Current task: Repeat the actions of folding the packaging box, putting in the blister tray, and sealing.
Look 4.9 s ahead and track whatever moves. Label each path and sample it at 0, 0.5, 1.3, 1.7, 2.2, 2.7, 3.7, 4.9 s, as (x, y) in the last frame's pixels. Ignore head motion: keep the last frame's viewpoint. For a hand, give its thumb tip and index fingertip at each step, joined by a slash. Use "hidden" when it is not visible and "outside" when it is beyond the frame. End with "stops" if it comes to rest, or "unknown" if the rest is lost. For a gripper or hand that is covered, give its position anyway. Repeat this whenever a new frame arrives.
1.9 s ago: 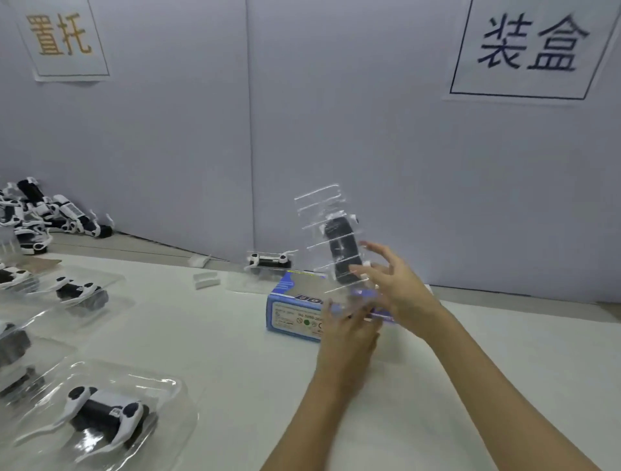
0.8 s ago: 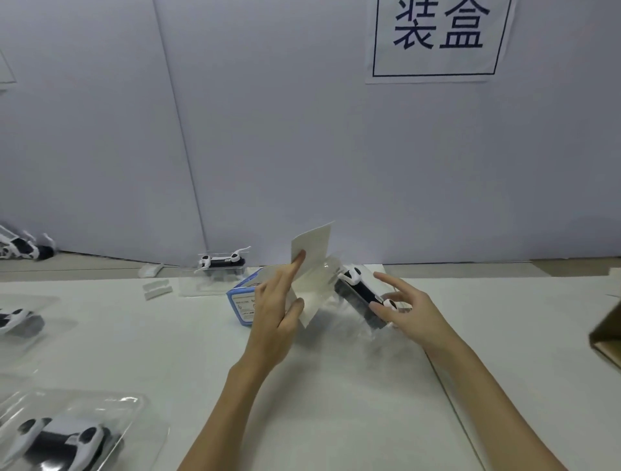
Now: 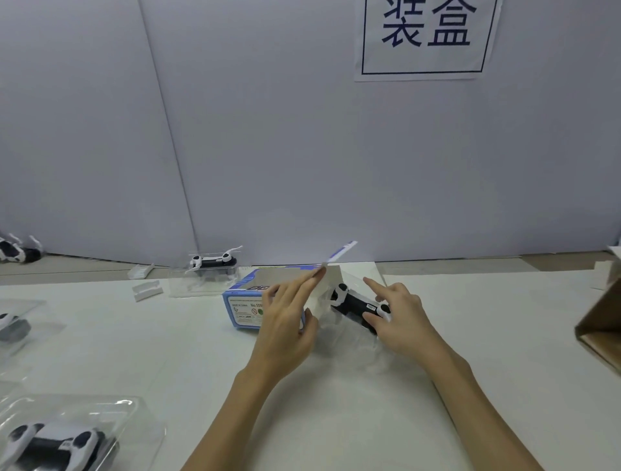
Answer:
blue DOG toy box: (272, 295) (300, 304) (318, 299) (338, 301) (333, 328) (332, 330) (323, 301) (309, 298)
clear blister tray with robot dog: (357, 309) (329, 305) (338, 297) (331, 277) (330, 274) hidden hidden hidden
left hand: (305, 314)/(319, 270) (364, 326)/(358, 283) (363, 330)/(333, 259) (334, 293)/(289, 258) (315, 279)/(310, 258) (314, 267)/(306, 260) (370, 322)/(315, 249) (347, 332)/(339, 286)
right hand: (366, 310)/(366, 274) (377, 293)/(376, 275) (370, 281)/(366, 280) (378, 268)/(375, 256) (359, 276)/(352, 264) (363, 272)/(380, 241) (363, 273)/(371, 269) (354, 285)/(346, 253)

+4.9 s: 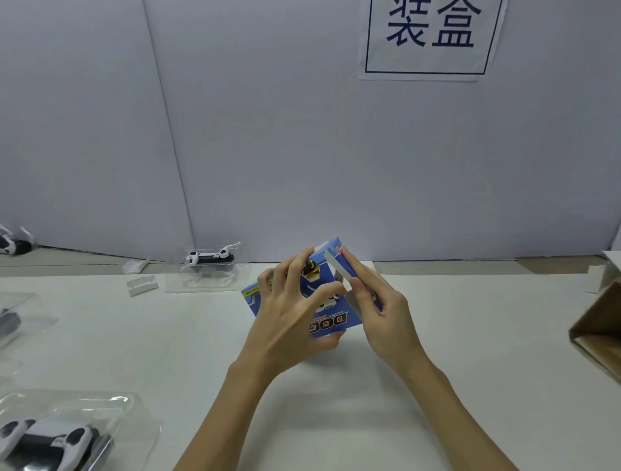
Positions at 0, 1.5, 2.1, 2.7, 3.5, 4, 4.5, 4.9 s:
blue DOG toy box: (309, 296) (306, 289) (306, 289) (305, 290) (308, 288) (328, 283) (306, 287) (335, 293)
left hand: (346, 331)/(339, 285) (346, 322)/(337, 276) (344, 319)/(335, 274) (341, 309)/(314, 245) (343, 306)/(324, 253) (329, 320)/(299, 261) (268, 268)/(262, 273) (308, 280)/(306, 268)
right hand: (354, 284)/(347, 252) (352, 287)/(348, 254) (352, 286)/(346, 254) (333, 296)/(345, 254) (340, 293)/(343, 261) (370, 279)/(378, 258) (330, 305)/(356, 250) (376, 274)/(366, 277)

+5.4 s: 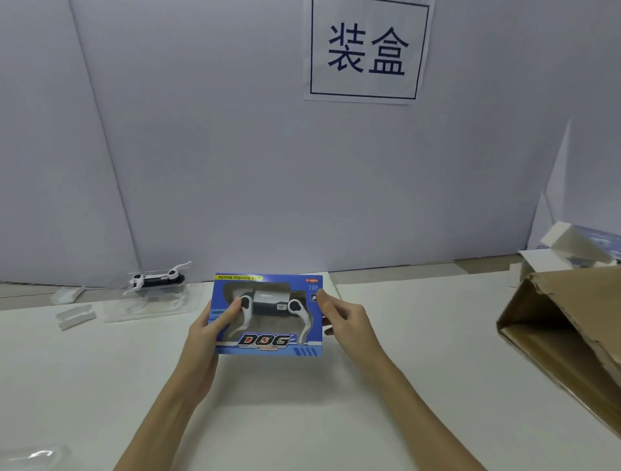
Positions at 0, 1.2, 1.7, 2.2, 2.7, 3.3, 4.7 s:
blue DOG toy box: (585, 245) (585, 245) (585, 245) (511, 247) (438, 250) (276, 285) (273, 321)
left hand: (240, 304)/(243, 292) (257, 325)/(262, 328) (272, 332)/(264, 342) (276, 309)/(261, 336) (270, 313)/(265, 340) (278, 321)/(235, 274) (278, 299)/(259, 280)
right hand: (320, 294)/(307, 301) (337, 313)/(327, 317) (461, 276)/(487, 266) unknown

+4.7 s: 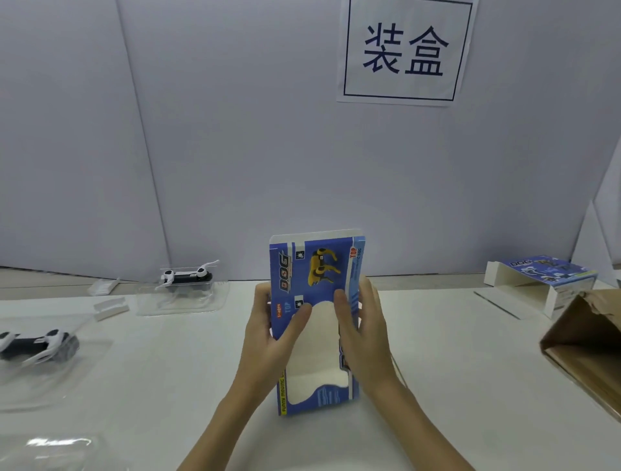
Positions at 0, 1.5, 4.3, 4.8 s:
blue DOG toy box: (315, 330) (315, 356) (232, 322) (218, 311)
clear blister tray with robot dog: (53, 456) (53, 456) (232, 281) (361, 297)
left hand: (310, 304)/(290, 284) (294, 295)/(279, 297) (296, 345)/(304, 333) (266, 305)/(261, 296)
right hand: (331, 292)/(341, 268) (336, 294)/(351, 276) (256, 271)/(267, 245) (345, 307)/(340, 309)

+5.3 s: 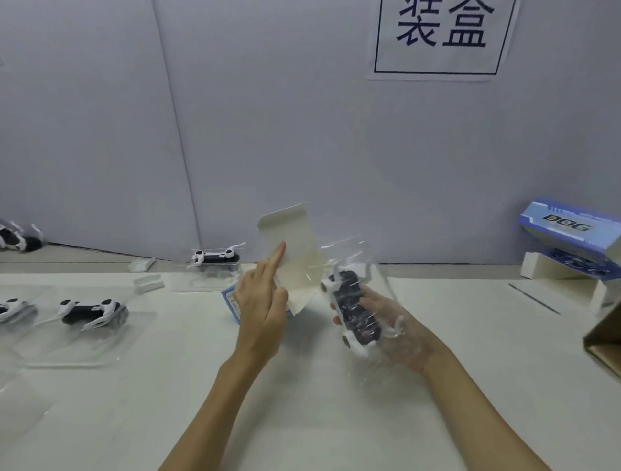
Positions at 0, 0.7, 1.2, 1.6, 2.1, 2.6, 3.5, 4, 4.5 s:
blue DOG toy box: (260, 291) (272, 282) (276, 291) (290, 301) (313, 307) (332, 299) (342, 326) stops
clear blister tray with robot dog: (356, 309) (357, 313) (358, 322) (360, 326) (342, 305) (339, 299) (334, 273) stops
left hand: (276, 289)/(283, 244) (299, 307)/(314, 262) (308, 317)/(328, 280) (360, 342)/(345, 287) (364, 328)/(357, 279) (317, 306)/(331, 257) (328, 285)/(314, 254) (330, 287)/(320, 277) (329, 275)/(313, 262)
right hand: (369, 339)/(344, 313) (356, 312)/(358, 272) (355, 323)/(354, 282) (395, 296)/(385, 274) (391, 293)/(380, 282) (369, 279)/(379, 304) (369, 272)/(371, 244) (378, 270)/(359, 264) (381, 268)/(370, 258)

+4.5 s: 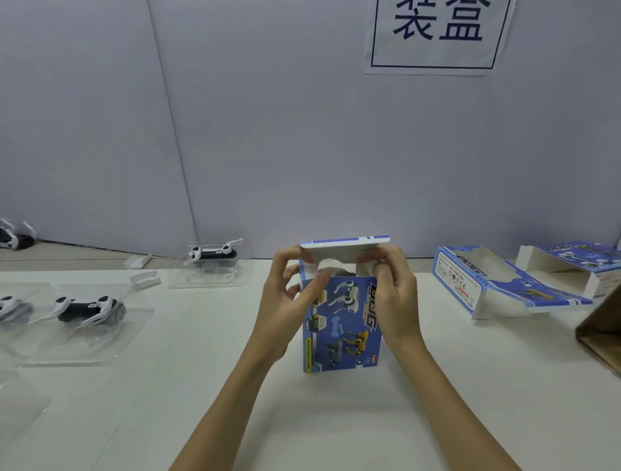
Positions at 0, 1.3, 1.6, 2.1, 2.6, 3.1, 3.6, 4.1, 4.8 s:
blue DOG toy box: (341, 319) (303, 288) (297, 299) (290, 298) (290, 298) (299, 299) (296, 290) (295, 290) (301, 286)
left hand: (328, 269)/(312, 256) (344, 314)/(309, 242) (334, 338)/(332, 281) (322, 342)/(335, 286) (322, 340)/(335, 282) (340, 339)/(345, 282) (339, 323)/(334, 270) (337, 318)/(331, 265) (348, 298)/(317, 238)
right hand: (379, 262)/(368, 252) (354, 271)/(346, 252) (356, 278)/(352, 275) (346, 280)/(343, 252) (345, 286)/(341, 254) (357, 276)/(346, 249) (348, 277)/(340, 249) (339, 283)/(343, 245) (338, 286)/(346, 249)

